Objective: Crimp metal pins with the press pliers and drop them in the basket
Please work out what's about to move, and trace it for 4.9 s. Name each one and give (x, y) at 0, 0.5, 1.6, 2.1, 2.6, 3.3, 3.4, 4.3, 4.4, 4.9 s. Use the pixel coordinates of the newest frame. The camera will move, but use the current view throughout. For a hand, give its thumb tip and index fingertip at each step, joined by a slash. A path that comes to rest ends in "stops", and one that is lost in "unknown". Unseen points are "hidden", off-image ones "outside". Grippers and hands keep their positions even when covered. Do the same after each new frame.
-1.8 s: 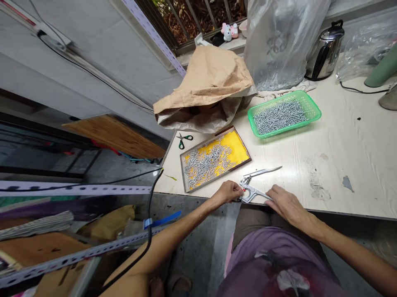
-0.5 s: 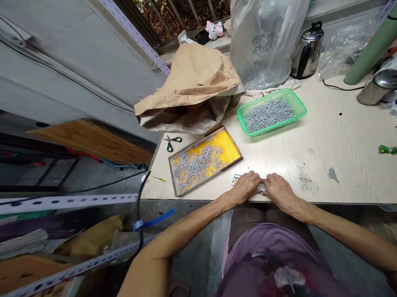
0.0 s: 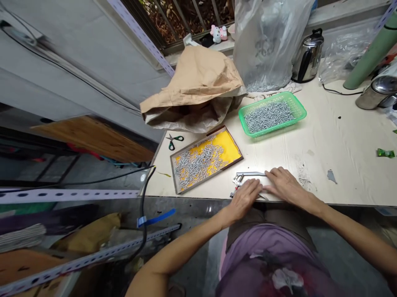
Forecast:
silver press pliers: (248, 181) (241, 184) (241, 178) (245, 180) (245, 181) (245, 185) (245, 185) (251, 177) (251, 175) (246, 178)
small metal pin: hidden hidden (225, 162) (234, 186) (235, 187) (234, 189) (234, 189) hidden hidden hidden
left hand: (259, 195)/(264, 185) (269, 210)/(272, 195) (223, 163)/(225, 165) (236, 186)/(233, 189) (234, 190)/(233, 193) (235, 190)/(233, 194) (235, 190)/(233, 194) (264, 183)/(261, 179) (266, 179)/(260, 179) (266, 197)/(271, 188)
right hand: (264, 186)/(264, 176) (247, 173)/(245, 173) (256, 183)/(253, 180) (259, 192)/(258, 196) (255, 192)/(256, 175) (257, 193)/(259, 170) (258, 193)/(260, 174) (265, 181)/(266, 179) (263, 179)/(266, 180) (270, 168)/(270, 167)

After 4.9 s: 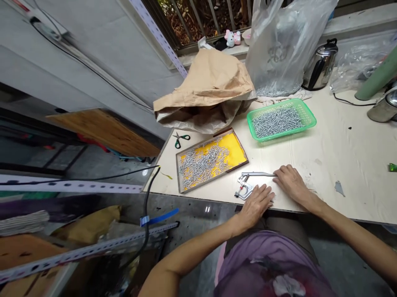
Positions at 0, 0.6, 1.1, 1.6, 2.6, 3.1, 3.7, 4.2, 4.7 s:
left hand: (270, 205)/(275, 195) (274, 209)/(275, 199) (273, 208)/(276, 197) (224, 150)/(224, 152) (240, 189)/(238, 192) (240, 192)/(238, 195) (239, 191)/(236, 197) (266, 200)/(270, 182) (265, 192)/(263, 192)
right hand: (276, 175)/(275, 174) (237, 187)/(241, 189) (232, 161)/(226, 162) (267, 151)/(260, 147) (270, 200)/(260, 195) (266, 195)/(266, 174) (267, 197)/(265, 174) (267, 199)/(267, 181) (270, 191)/(270, 194)

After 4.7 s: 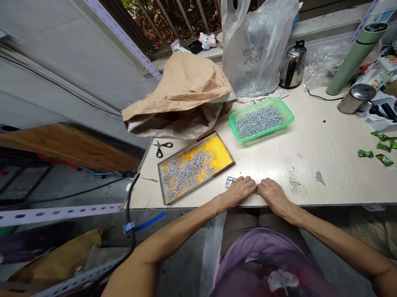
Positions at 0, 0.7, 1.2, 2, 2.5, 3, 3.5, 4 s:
silver press pliers: (244, 186) (237, 184) (238, 186) (235, 186) (238, 184) stops
small metal pin: hidden hidden hidden hidden (224, 182) (228, 191) stops
left hand: (253, 191)/(252, 191) (261, 206)/(262, 196) (257, 202)/(260, 197) (212, 155)/(213, 157) (224, 179)/(221, 183) (229, 191)/(227, 193) (228, 194)/(228, 196) (228, 194)/(228, 197)
right hand: (258, 190)/(259, 192) (259, 169)/(261, 170) (224, 192)/(227, 194) (249, 154)/(245, 149) (252, 194)/(247, 191) (254, 197)/(249, 195) (254, 197)/(250, 196) (251, 198)/(249, 183)

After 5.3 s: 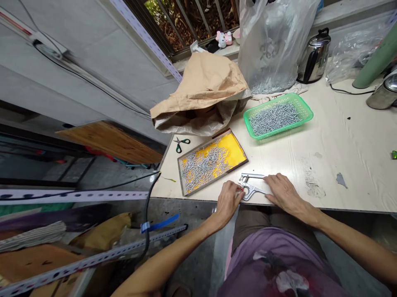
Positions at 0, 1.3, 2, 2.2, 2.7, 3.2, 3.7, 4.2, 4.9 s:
small metal pin: hidden hidden hidden hidden hidden (239, 183) (240, 189) (240, 191) hidden
left hand: (243, 190)/(242, 189) (268, 201)/(274, 191) (278, 214)/(278, 202) (265, 223)/(269, 216) (229, 152)/(228, 155) (239, 182)/(238, 185) (240, 192)/(238, 195) (239, 195)/(236, 198) (260, 198)/(263, 185)
right hand: (268, 192)/(264, 182) (275, 184)/(275, 178) (242, 192)/(243, 193) (234, 185)/(235, 187) (264, 116)/(262, 113) (267, 197)/(264, 197) (266, 197)/(264, 201) (264, 199)/(263, 169) (265, 196)/(261, 177)

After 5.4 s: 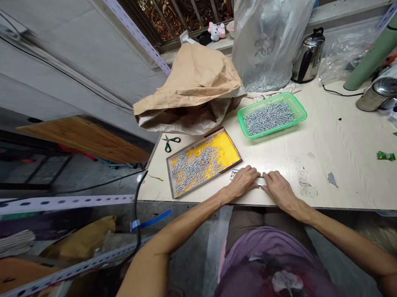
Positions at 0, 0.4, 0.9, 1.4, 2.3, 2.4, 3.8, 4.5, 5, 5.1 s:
left hand: (261, 186)/(259, 178) (261, 180)/(257, 177) (273, 202)/(274, 190) (274, 205)/(272, 189) (218, 149)/(221, 153) unknown
right hand: (264, 184)/(261, 176) (265, 177)/(263, 178) (269, 166)/(269, 166) (234, 187)/(236, 188) (261, 183)/(258, 184) (263, 187)/(261, 189) (265, 193)/(262, 193) (259, 193)/(257, 168) (260, 191)/(257, 175) (260, 192)/(257, 172)

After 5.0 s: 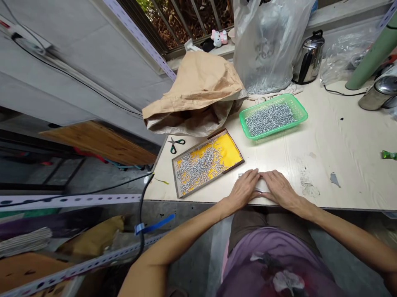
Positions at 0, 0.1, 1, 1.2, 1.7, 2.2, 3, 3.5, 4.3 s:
left hand: (260, 194)/(260, 178) (263, 195)/(264, 176) (268, 186)/(263, 187) (265, 189)/(266, 182) (274, 210)/(274, 195) (275, 214)/(273, 198) (221, 162)/(221, 165) (240, 187)/(237, 191) (239, 196)/(236, 197)
right hand: (261, 191)/(258, 175) (262, 193)/(258, 173) (267, 184)/(269, 188) (267, 188)/(267, 180) (270, 165)/(270, 167) (236, 190)/(239, 192) (263, 151)/(256, 146) (268, 196)/(262, 193) (264, 197)/(261, 184)

